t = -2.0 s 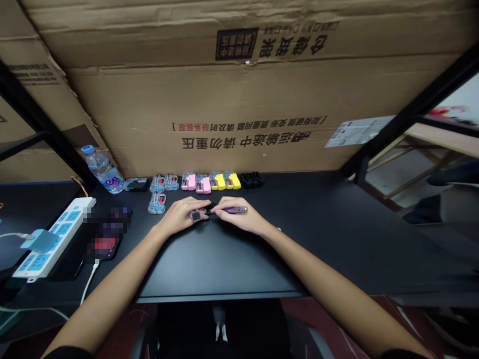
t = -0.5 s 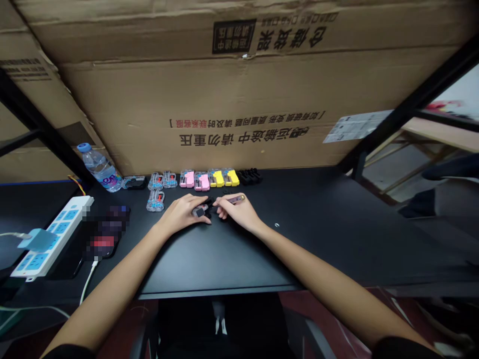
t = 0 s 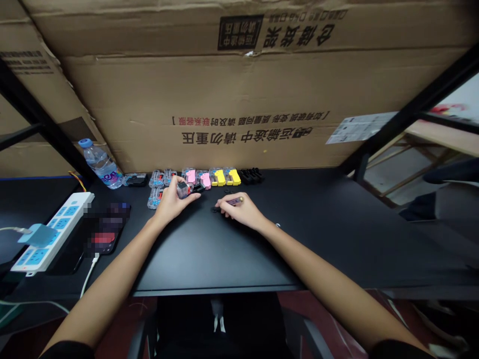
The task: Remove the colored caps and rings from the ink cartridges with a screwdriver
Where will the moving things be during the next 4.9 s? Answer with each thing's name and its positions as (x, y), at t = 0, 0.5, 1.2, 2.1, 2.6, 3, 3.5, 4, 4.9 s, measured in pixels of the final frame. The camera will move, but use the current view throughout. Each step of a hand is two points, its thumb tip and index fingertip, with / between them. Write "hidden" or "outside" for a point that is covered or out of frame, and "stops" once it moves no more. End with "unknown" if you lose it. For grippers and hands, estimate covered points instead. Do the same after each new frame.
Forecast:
purple screwdriver: (230, 202) (249, 188) (243, 191) (228, 207) (232, 203) (231, 204) (233, 201) (284, 172) (252, 184)
clear ink cartridge with black top: (184, 189) (186, 188) (194, 193) (203, 191) (207, 198) (207, 198) (198, 189) (192, 192) (183, 202)
black cartridge cap: (198, 188) (201, 188) (211, 196) (213, 203) (218, 204) (217, 206) (212, 204) (272, 175) (264, 174)
left hand: (199, 194)/(186, 185) (200, 193)/(185, 183) (206, 200)/(201, 190) (209, 196)/(208, 193) (211, 203)/(212, 198) (211, 202)/(210, 199) (201, 189)/(200, 189) (198, 197)/(197, 181) (186, 194)/(180, 195)
right hand: (220, 202)/(217, 208) (232, 184)/(228, 192) (228, 188)/(222, 191) (212, 207)/(213, 206) (218, 204)/(219, 207) (219, 202)/(220, 208) (219, 199)/(221, 203) (274, 169)/(276, 175) (247, 183)/(243, 179)

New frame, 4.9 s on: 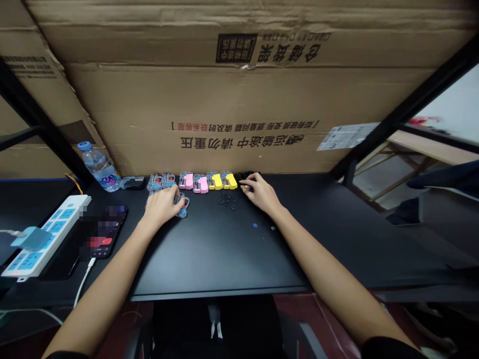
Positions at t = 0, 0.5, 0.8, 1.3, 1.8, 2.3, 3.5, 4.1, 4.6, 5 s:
purple screwdriver: (248, 188) (238, 195) (224, 208) (224, 204) (214, 202) (239, 193) (231, 207) (234, 200) (230, 198) (228, 199)
clear ink cartridge with black top: (181, 205) (174, 202) hidden hidden hidden hidden (170, 197) stops
clear ink cartridge with pink top: (185, 182) (185, 182) (185, 182) (188, 190) (196, 203) (199, 206) (195, 206) (196, 210) stops
pink cartridge cap: (189, 181) (189, 181) (189, 181) (192, 190) (202, 202) (205, 205) (211, 215) stops
left hand: (184, 198)/(178, 198) (177, 190)/(177, 188) (189, 200)/(192, 188) (189, 203)/(194, 195) (199, 213)/(200, 204) (202, 214)/(204, 201) (206, 216)/(199, 200) (207, 224)/(204, 206) (208, 223)/(206, 212) (209, 224)/(206, 212)
right hand: (243, 187)/(239, 184) (231, 194)/(224, 193) (221, 206)/(213, 205) (221, 202)/(210, 196) (212, 201)/(205, 191) (237, 193)/(231, 191) (218, 204)/(214, 202) (220, 192)/(217, 205) (215, 200)/(216, 205) (213, 202)/(214, 205)

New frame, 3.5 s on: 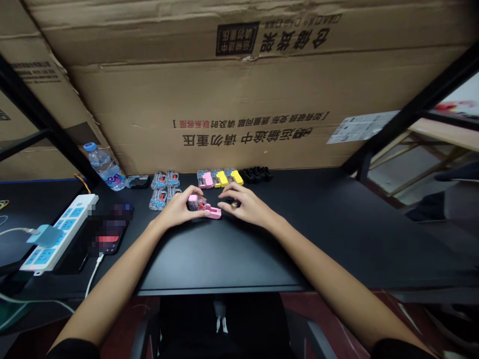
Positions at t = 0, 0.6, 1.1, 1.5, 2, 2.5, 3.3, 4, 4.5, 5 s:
purple screwdriver: (234, 204) (237, 198) (233, 196) (232, 197) (231, 197) (235, 193) (236, 191) (231, 197) (228, 199) (233, 197)
pink cartridge cap: (213, 212) (215, 215) (216, 216) (216, 216) (217, 215) (217, 214) (207, 197) (212, 205) stops
left hand: (209, 214)/(202, 198) (211, 221)/(208, 203) (212, 221)/(210, 210) (212, 222)/(210, 210) (213, 221)/(213, 207) (213, 221)/(213, 202) (206, 203)/(206, 197) (211, 213)/(211, 204) (211, 213)/(212, 205) (214, 219)/(211, 204)
right hand: (221, 202)/(218, 200) (223, 189)/(220, 202) (218, 198)/(220, 202) (216, 199)/(217, 203) (214, 200)/(215, 205) (220, 192)/(221, 197) (224, 192)/(224, 196) (216, 197)/(217, 206) (214, 201)/(213, 207) (218, 195)/(219, 204)

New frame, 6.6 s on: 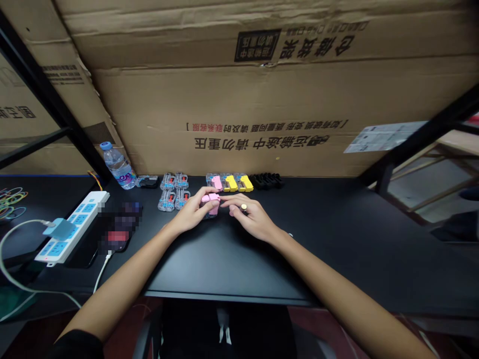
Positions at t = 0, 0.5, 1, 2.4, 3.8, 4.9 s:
purple screwdriver: (242, 207) (242, 205) (243, 202) (233, 215) (235, 216) (285, 183)
pink cartridge cap: (214, 202) (209, 198) (215, 200) (228, 218) (233, 220) (280, 194)
left hand: (217, 202)/(218, 192) (207, 200)/(202, 186) (214, 203)/(213, 191) (221, 223)/(217, 211) (220, 213)/(220, 208) (211, 208)/(210, 205)
right hand: (230, 206)/(220, 209) (231, 203)/(224, 207) (232, 199)/(226, 203) (224, 221)/(225, 220) (231, 215)/(231, 219) (279, 184)/(276, 182)

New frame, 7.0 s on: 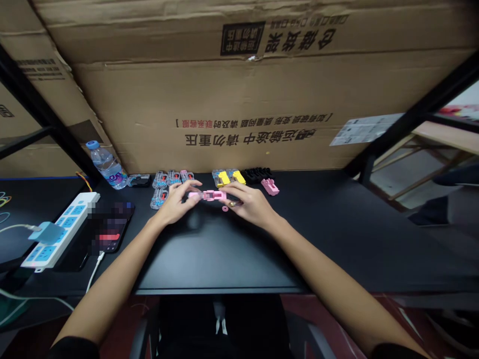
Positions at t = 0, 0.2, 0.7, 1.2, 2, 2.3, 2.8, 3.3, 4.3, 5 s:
purple screwdriver: (234, 203) (236, 205) (244, 197) (240, 202) (239, 200) (247, 192) (234, 200) (235, 200) (236, 198) (244, 192)
clear ink cartridge with pink cap: (207, 196) (207, 199) (209, 213) (210, 213) (212, 214) (210, 212) (202, 202) stops
small pink ring: hidden hidden hidden hidden hidden (220, 212) (220, 212) (217, 204) (218, 202) (227, 201)
left hand: (201, 197)/(204, 189) (208, 204)/(207, 195) (216, 226)/(206, 212) (215, 224)/(205, 211) (218, 223)/(209, 213) (216, 223)/(209, 211) (207, 207)/(201, 202) (205, 206)/(205, 196) (206, 207)/(208, 201) (206, 208)/(208, 201)
right hand: (222, 202)/(216, 194) (220, 204)/(216, 199) (234, 183)/(224, 203) (217, 195)/(222, 208) (215, 196)/(226, 207) (226, 187)/(234, 200) (217, 200)/(224, 210) (218, 198)/(223, 207) (224, 194)/(225, 205) (231, 187)/(230, 195)

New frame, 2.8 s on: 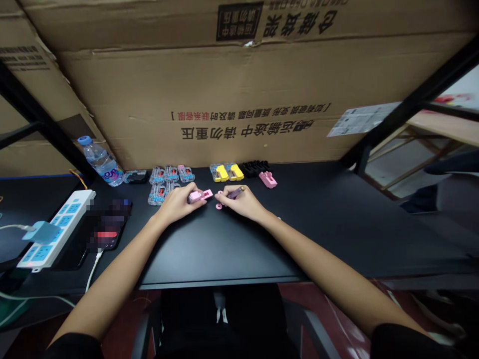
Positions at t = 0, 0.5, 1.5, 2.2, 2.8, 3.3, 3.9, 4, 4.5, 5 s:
purple screwdriver: (233, 193) (233, 193) (235, 192) (242, 186) (246, 182) (240, 194) (231, 198) (233, 194) (235, 194) (243, 186)
clear ink cartridge with pink cap: (200, 196) (199, 197) (199, 198) (200, 197) (200, 197) (203, 199) (206, 203) (207, 201) (197, 190) (192, 182)
small pink ring: (219, 206) (216, 197) (216, 196) (225, 195) stops
left hand: (205, 201)/(199, 197) (203, 200)/(203, 190) (205, 202)/(206, 195) (204, 202)/(207, 195) (204, 201)/(206, 194) (207, 204)/(210, 197) (205, 205)/(211, 198) (205, 204)/(211, 197) (202, 194)/(199, 186) (198, 186)/(192, 179)
right hand: (215, 194)/(222, 204) (216, 192)/(221, 201) (222, 187)/(224, 198) (229, 180)/(229, 189) (233, 179)/(231, 185) (218, 191)/(216, 201) (212, 190)/(212, 203) (212, 186)/(212, 199) (217, 189)/(217, 201) (232, 176)/(228, 190)

